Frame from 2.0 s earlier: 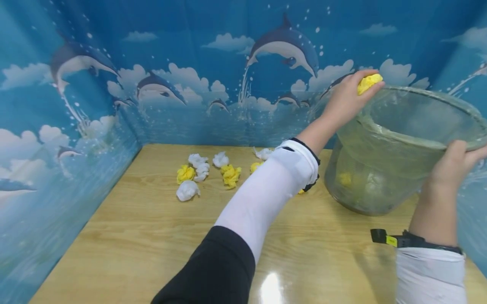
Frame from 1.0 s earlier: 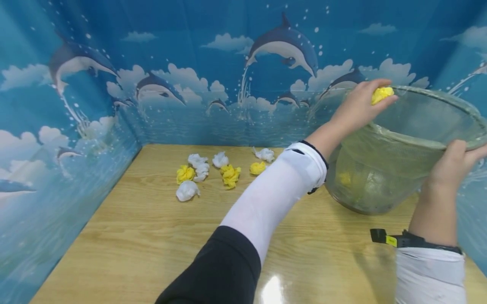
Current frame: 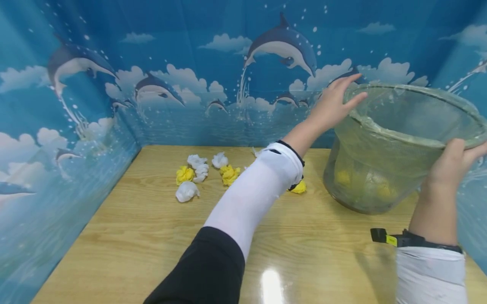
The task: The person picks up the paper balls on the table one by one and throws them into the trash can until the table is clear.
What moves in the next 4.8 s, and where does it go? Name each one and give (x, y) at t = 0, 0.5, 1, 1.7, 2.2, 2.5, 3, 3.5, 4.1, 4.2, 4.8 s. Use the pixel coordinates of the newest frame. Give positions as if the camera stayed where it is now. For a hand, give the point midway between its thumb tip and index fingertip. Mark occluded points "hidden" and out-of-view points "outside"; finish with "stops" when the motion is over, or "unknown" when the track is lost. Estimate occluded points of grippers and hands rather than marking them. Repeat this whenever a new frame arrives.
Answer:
left hand: (365, 84) (328, 97) (308, 125) (300, 159) (302, 183) (303, 189) (305, 194) (304, 197) (305, 198) (305, 198) (306, 189)

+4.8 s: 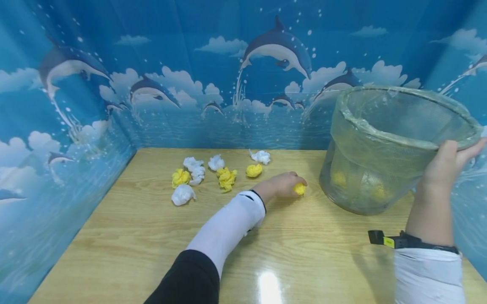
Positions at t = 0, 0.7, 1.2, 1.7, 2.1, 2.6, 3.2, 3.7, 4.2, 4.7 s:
yellow paper ball: (299, 189) (299, 153) (300, 133) (307, 112) (322, 93) (346, 82) (383, 90) (387, 97) (350, 185) (350, 185)
left hand: (302, 191) (302, 154) (303, 132) (312, 110) (327, 91) (353, 79) (389, 89) (392, 94) (390, 92) (377, 89)

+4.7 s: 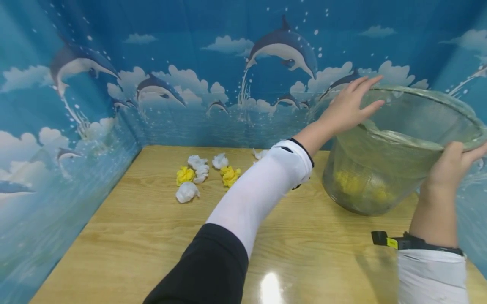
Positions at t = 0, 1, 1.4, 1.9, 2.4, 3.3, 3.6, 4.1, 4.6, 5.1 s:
white paper ball: (186, 193) (186, 193) (186, 193) (186, 193) (186, 193) (193, 197) (195, 197) (196, 198) (196, 197) (197, 194)
left hand: (383, 89) (286, 112) (242, 131) (202, 151) (195, 174) (198, 198) (198, 200) (198, 201) (197, 201) (199, 196)

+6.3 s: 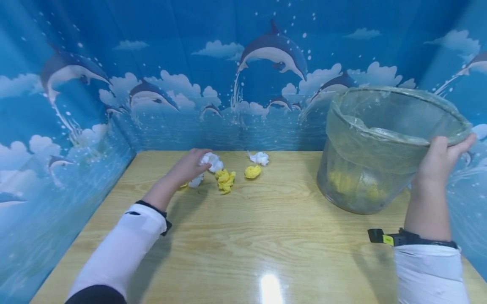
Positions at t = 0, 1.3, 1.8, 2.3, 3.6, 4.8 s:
white paper ball: (208, 159) (292, 108) (333, 90) (361, 89) hidden hidden
left hand: (211, 158) (299, 105) (339, 87) (368, 87) (383, 99) (279, 109)

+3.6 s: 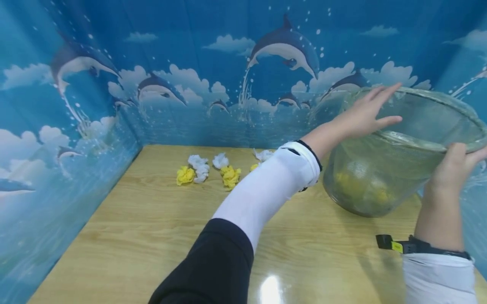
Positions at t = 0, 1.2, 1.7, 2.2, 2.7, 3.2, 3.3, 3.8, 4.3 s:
left hand: (399, 99) (290, 107) (247, 125) (228, 139) (200, 150) (192, 167) (192, 167) (191, 174) (189, 176)

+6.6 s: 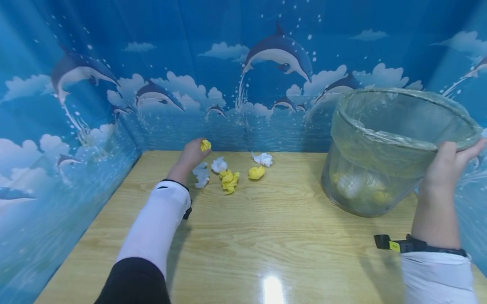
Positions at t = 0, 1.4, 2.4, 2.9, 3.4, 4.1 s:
yellow paper ball: (205, 146) (288, 123) (361, 90) (380, 86) (383, 90) (333, 173)
left hand: (207, 145) (292, 119) (366, 87) (385, 83) (388, 85) (366, 83)

